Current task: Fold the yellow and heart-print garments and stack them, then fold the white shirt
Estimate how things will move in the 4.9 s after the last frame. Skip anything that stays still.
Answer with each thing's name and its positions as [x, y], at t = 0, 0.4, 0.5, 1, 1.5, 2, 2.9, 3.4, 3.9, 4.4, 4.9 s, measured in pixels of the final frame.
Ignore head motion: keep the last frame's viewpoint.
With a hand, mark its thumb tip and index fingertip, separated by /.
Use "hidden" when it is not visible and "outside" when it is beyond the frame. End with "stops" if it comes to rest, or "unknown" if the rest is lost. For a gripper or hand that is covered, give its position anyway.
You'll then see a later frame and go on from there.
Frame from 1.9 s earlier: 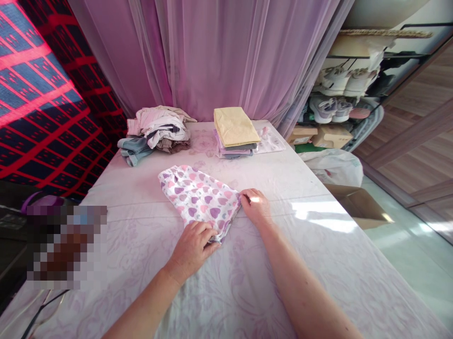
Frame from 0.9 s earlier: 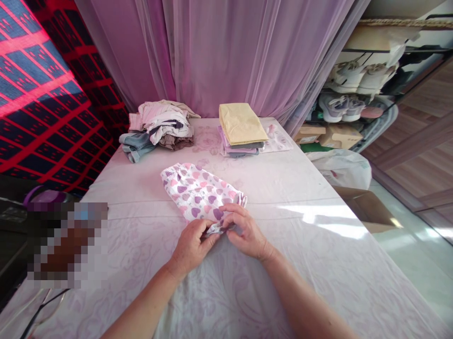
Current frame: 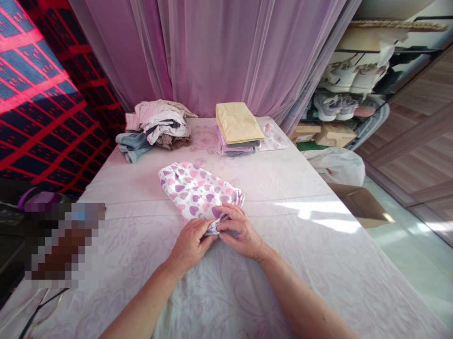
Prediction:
left hand: [217, 234]/[220, 223] [212, 231]/[217, 230] [212, 232]/[216, 231] [211, 236]/[217, 221] [210, 232]/[211, 225] [214, 234]/[213, 226] [214, 232]/[214, 229] [212, 232]/[213, 224] [214, 231]/[212, 226] [215, 232]/[215, 229] [211, 231]/[216, 229]
right hand: [221, 232]/[215, 232] [216, 233]/[216, 232] [217, 232]/[216, 229] [218, 231]/[216, 230] [218, 228]/[218, 229] [219, 230]/[216, 230] [223, 227]/[214, 230] [221, 231]/[213, 230] [220, 235]/[212, 230] [229, 232]/[216, 227] [245, 213]/[235, 204]

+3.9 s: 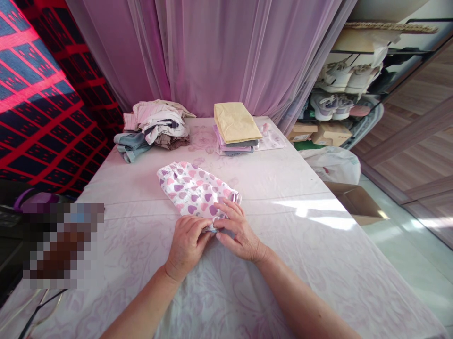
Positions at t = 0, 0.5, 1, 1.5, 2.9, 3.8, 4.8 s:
left hand: [213, 229]/[211, 224] [214, 231]/[214, 227] [210, 230]/[215, 228] [211, 235]/[220, 236] [209, 237]/[214, 240] [213, 233]/[213, 228] [210, 233]/[213, 227]
right hand: [219, 234]/[211, 228] [228, 231]/[215, 226] [243, 212]/[233, 203] [247, 201]/[241, 194] [250, 198]/[240, 194] [219, 229]/[216, 229] [217, 230]/[210, 211]

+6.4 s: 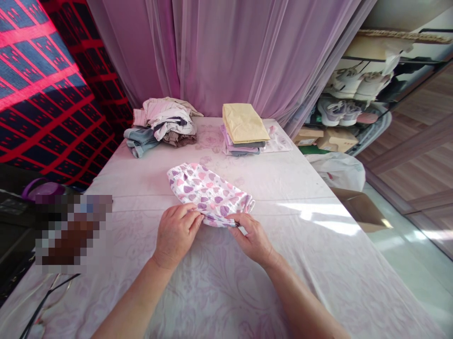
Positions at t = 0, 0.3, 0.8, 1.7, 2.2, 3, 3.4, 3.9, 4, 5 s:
heart-print white garment: [210, 195] [211, 195] [212, 194] [211, 198] [210, 204] [211, 211] [193, 206] [193, 209] [194, 209] [189, 206]
right hand: [231, 226]/[225, 221] [234, 225]/[228, 221] [237, 223]/[231, 219] [237, 225]/[233, 222] [238, 225]/[233, 222] [236, 235]/[230, 235] [226, 240]/[214, 239] [226, 246]/[217, 246] stops

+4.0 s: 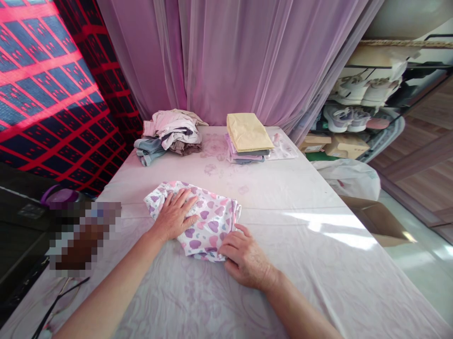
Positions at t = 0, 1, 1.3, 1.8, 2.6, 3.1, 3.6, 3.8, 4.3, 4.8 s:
left hand: [195, 215]/[196, 197] [231, 205]/[238, 207] [235, 204]/[238, 207] [240, 205]/[240, 205] [212, 251]/[214, 249] [208, 253]/[209, 257] [205, 256]/[208, 259] [213, 258]/[215, 255] [217, 258]/[217, 263] [214, 256]/[216, 254]

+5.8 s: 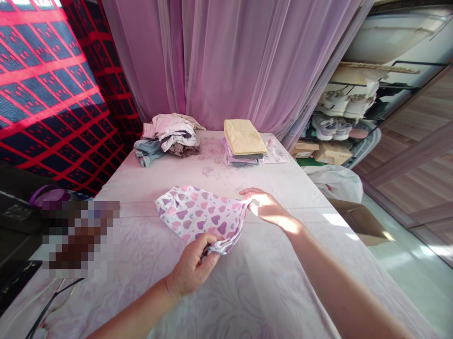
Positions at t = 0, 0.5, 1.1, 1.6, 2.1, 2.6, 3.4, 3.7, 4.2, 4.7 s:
heart-print white garment: [202, 215] [184, 212] [178, 210] [179, 209] [179, 208] [179, 209] [178, 194] [187, 207] [203, 213] [200, 219]
left hand: [216, 252]/[219, 248] [165, 221]/[158, 204] [155, 211]/[151, 201] [150, 208]/[148, 199] [166, 228]/[174, 208] [168, 229]/[174, 214] [158, 205]/[162, 206] [157, 181]/[160, 182] [185, 197]/[187, 187] [199, 209]/[195, 195]
right hand: [248, 203]/[240, 202] [196, 184]/[194, 185] [189, 181]/[189, 181] [169, 219]/[174, 198] [174, 217]/[177, 199] [193, 202]/[194, 190] [206, 198]/[198, 196] [212, 175]/[209, 176] [217, 184]/[214, 176] [203, 202]/[202, 191]

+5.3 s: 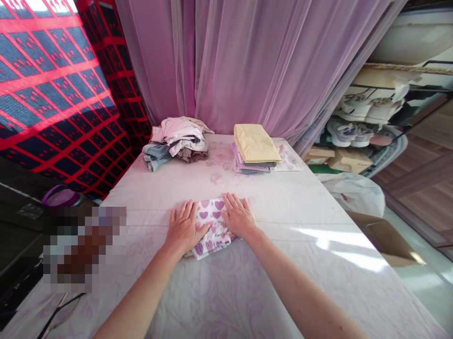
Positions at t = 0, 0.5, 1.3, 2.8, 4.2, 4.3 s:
left hand: [208, 222]/[198, 204] [207, 220]/[198, 203] [206, 220]/[197, 203] [182, 213]/[183, 205] [182, 207]/[185, 211] [182, 208]/[185, 213]

